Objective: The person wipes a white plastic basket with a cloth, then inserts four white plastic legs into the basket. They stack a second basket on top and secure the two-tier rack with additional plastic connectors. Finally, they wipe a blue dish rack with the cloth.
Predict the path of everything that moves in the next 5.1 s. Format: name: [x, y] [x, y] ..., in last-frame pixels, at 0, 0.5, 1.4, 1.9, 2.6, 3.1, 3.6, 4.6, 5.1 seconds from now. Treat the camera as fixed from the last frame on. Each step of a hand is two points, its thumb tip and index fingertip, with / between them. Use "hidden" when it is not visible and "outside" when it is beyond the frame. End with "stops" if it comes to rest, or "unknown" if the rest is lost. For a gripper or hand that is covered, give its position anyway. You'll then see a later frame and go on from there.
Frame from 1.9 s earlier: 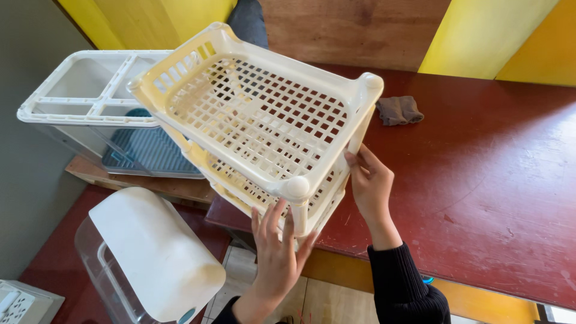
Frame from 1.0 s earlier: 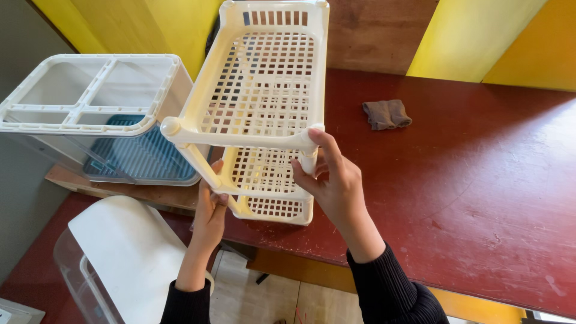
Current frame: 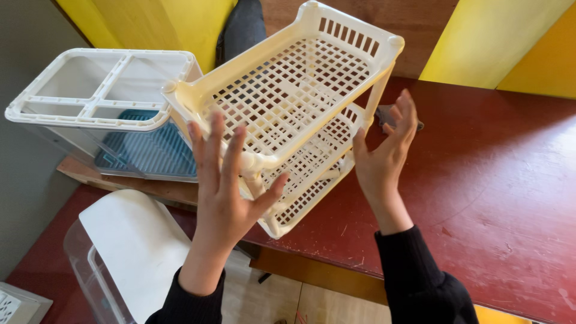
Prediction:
white three-tier plastic rack: [288, 121] [298, 128] [297, 121] [299, 119] [306, 121] [309, 124] [308, 130] [308, 129] [307, 118]
left hand: [283, 176]/[239, 135] [222, 153]/[199, 120] [225, 162]/[176, 150] [222, 147]/[174, 136] [239, 149]/[185, 125] [254, 187]/[230, 158] [254, 189]/[228, 157] [255, 177]/[232, 145] [255, 133]/[240, 113]
right hand: [360, 130]/[404, 98] [376, 111]/[444, 68] [389, 110]/[429, 102] [388, 116]/[429, 106] [386, 127]/[442, 113] [378, 180]/[406, 178] [317, 190]/[338, 169] [282, 187]/[293, 170] [291, 191]/[304, 177]

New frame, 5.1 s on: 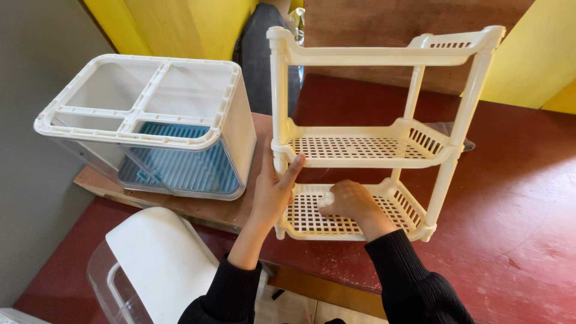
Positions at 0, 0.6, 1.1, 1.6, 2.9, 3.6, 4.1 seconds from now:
white three-tier plastic rack: [364, 144] [350, 128] [341, 115] [336, 122] [330, 128] [354, 125] [354, 125]
left hand: [301, 158]/[280, 134] [298, 118]/[291, 120] [300, 101]/[272, 90] [296, 102]/[286, 90] [291, 103]/[285, 90] [400, 205]/[395, 177] [416, 236]/[429, 211]
right hand: [322, 212]/[334, 196] [361, 185]/[367, 169] [370, 170]/[380, 147] [368, 150]/[381, 132] [368, 150]/[381, 130] [442, 153]/[473, 140] [420, 234]/[428, 209]

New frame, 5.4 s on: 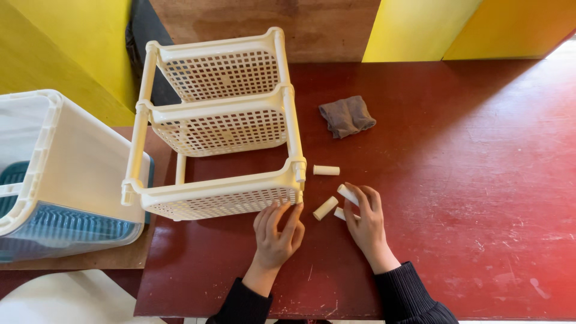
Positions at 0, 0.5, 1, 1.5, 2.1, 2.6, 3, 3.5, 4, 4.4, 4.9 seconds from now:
white three-tier plastic rack: [220, 129] [214, 126] [221, 124] [218, 124] [211, 118] [205, 123] stops
white plastic leg: [348, 194] [293, 202] [255, 187] [254, 183] [248, 162] [252, 158] [228, 158] [253, 156] [269, 160] [274, 154] [274, 154]
white plastic leg: [326, 170] [326, 170] [326, 170] [326, 170] [326, 170] [326, 170] [326, 170] [326, 170] [326, 170] [316, 191] [302, 190]
left hand: [298, 216]/[301, 204] [263, 198]/[256, 177] [231, 195]/[220, 176] [232, 195]/[224, 173] [229, 196]/[219, 170] [227, 195]/[217, 168] [237, 188]/[226, 165] [237, 191]/[227, 167] [237, 192]/[227, 166] [252, 183]/[235, 167] [248, 182]/[233, 167]
right hand: [347, 201]/[350, 185] [312, 203]/[327, 196] [309, 196]/[323, 193] [310, 192]/[322, 186] [304, 178]/[312, 172] [303, 162]/[300, 172] [289, 181]/[307, 163] [313, 167]/[301, 180] [332, 166]/[305, 181] [320, 198]/[317, 183] [303, 195]/[313, 190]

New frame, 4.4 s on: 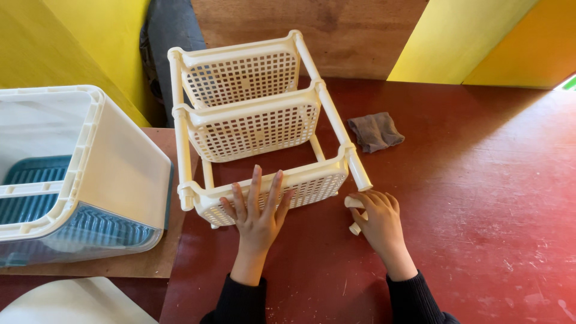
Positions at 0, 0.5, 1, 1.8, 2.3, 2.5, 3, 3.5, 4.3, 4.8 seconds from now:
white three-tier plastic rack: [255, 130] [254, 127] [255, 126] [254, 122] [248, 124] [247, 124] [237, 122] [233, 127] [248, 124] [255, 119]
white plastic leg: [358, 172] [358, 172] [358, 172] [358, 172] [358, 172] [358, 172] [337, 158] [322, 174] [337, 169] [341, 161]
white plastic leg: [355, 202] [344, 202] [339, 199] [335, 195] [324, 195] [322, 195] [318, 200] [310, 214] [322, 200] [325, 193]
white plastic leg: [356, 229] [356, 229] [356, 229] [356, 229] [356, 229] [356, 229] [356, 229] [356, 229] [327, 212] [356, 201]
left hand: [293, 191]/[280, 174] [288, 190]/[277, 174] [285, 188]/[279, 173] [311, 152]/[287, 175] [306, 153]/[275, 176] [306, 157]/[274, 179] [275, 150]/[245, 172] [261, 160]/[224, 185] [295, 157]/[264, 172] [307, 148]/[276, 163]
right hand: [355, 209]/[353, 195] [339, 207]/[350, 201] [337, 204]/[345, 197] [332, 204]/[340, 192] [323, 203]/[332, 192] [321, 201]/[329, 193] [307, 212]/[321, 182] [304, 240]/[305, 176] [325, 220]/[324, 200] [356, 209]/[355, 192]

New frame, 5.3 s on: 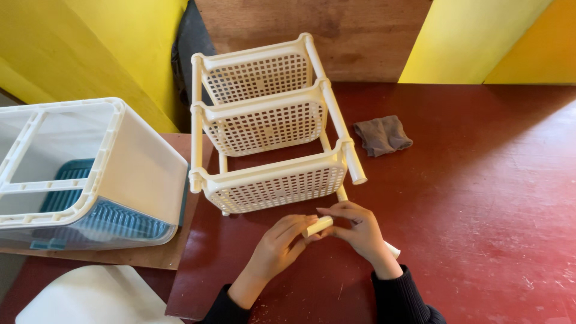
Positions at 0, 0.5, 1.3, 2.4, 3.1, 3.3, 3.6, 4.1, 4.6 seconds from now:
white three-tier plastic rack: [267, 126] [265, 124] [259, 122] [264, 122] [269, 116] [275, 119] [278, 119] [282, 125] [285, 127]
white plastic leg: [355, 167] [355, 167] [355, 167] [355, 167] [377, 131] [394, 112] [397, 108] [403, 100] [410, 102]
white plastic leg: [341, 193] [341, 193] [341, 193] [341, 193] [360, 169] [374, 154] [376, 151] [380, 145] [384, 147]
white plastic leg: [318, 226] [188, 205] [185, 200] [191, 194] [232, 196] [275, 202] [288, 206] [312, 209] [320, 209]
white plastic leg: [392, 249] [392, 249] [392, 249] [392, 249] [369, 239] [341, 241] [317, 236] [314, 231] [316, 230]
left hand: [315, 240]/[313, 218] [197, 214]/[185, 210] [205, 220]/[177, 190] [200, 208]/[192, 164] [259, 199]/[239, 174] [285, 207]/[274, 189] [293, 215]/[290, 210] [310, 215]/[309, 206] [316, 214]/[314, 204]
right hand: [323, 232]/[320, 206] [256, 207]/[251, 187] [192, 220]/[230, 172] [210, 225]/[226, 165] [370, 245]/[370, 232] [342, 248]/[344, 231] [318, 242]/[319, 228] [315, 240]/[318, 226] [316, 239]/[318, 222]

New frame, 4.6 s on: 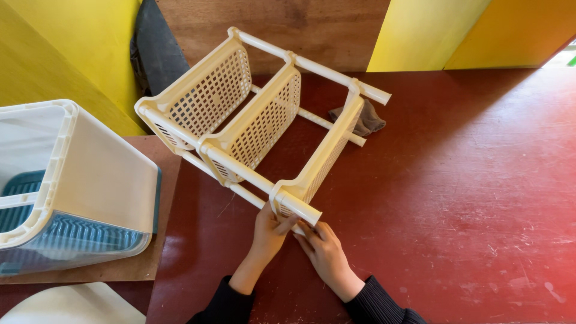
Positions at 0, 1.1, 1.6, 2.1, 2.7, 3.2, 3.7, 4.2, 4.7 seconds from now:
white three-tier plastic rack: [256, 129] [245, 137] [248, 118] [283, 137] [262, 150] [230, 127] [237, 76] [238, 49] [251, 73]
white plastic leg: [375, 94] [364, 92] [388, 122] [396, 186] [362, 212] [317, 195] [308, 154] [306, 127] [307, 123]
white plastic leg: [300, 208] [306, 212] [296, 244] [260, 273] [227, 279] [201, 222] [204, 164] [206, 132] [211, 132]
white plastic leg: [299, 229] [304, 238] [274, 246] hidden hidden hidden hidden hidden hidden
left hand: [297, 213]/[294, 203] [289, 222]/[293, 205] [259, 230]/[268, 217] [233, 260]/[234, 216] [228, 265]/[197, 229] [202, 217]/[185, 197] [205, 163]/[185, 148] [207, 134]/[190, 120] [251, 168]/[224, 147]
right hand: [299, 238]/[300, 221] [334, 211]/[343, 200] [327, 206]/[310, 192] [299, 239]/[285, 230] [357, 211]/[383, 184] [318, 185]/[323, 168] [308, 144]/[317, 139] [307, 126]/[310, 117] [297, 167]/[298, 144]

